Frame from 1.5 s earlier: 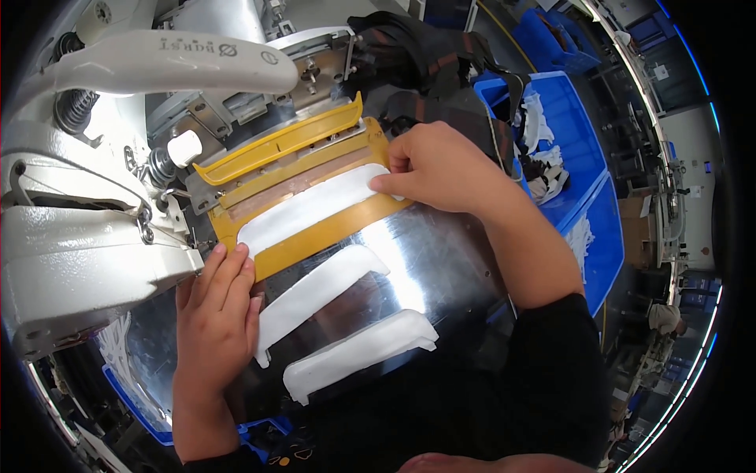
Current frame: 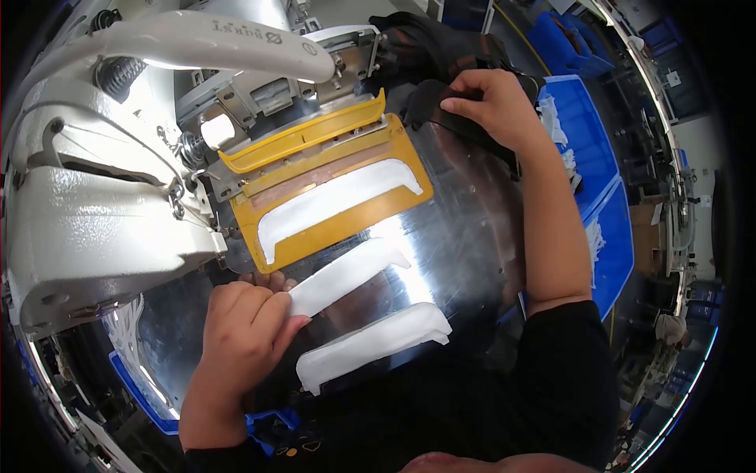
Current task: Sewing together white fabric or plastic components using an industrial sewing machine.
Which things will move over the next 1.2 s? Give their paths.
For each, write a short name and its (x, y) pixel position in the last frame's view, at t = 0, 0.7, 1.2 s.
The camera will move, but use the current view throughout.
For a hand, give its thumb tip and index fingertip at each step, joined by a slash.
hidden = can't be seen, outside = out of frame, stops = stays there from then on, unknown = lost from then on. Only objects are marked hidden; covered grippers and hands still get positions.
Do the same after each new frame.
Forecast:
dark gray fabric piece: (455, 116) (316, 211) (308, 215)
left hand: (301, 322)/(286, 302) (297, 300)/(283, 273) (299, 295)/(277, 252)
right hand: (446, 107)/(454, 97) (301, 212)/(315, 200) (299, 209)/(311, 197)

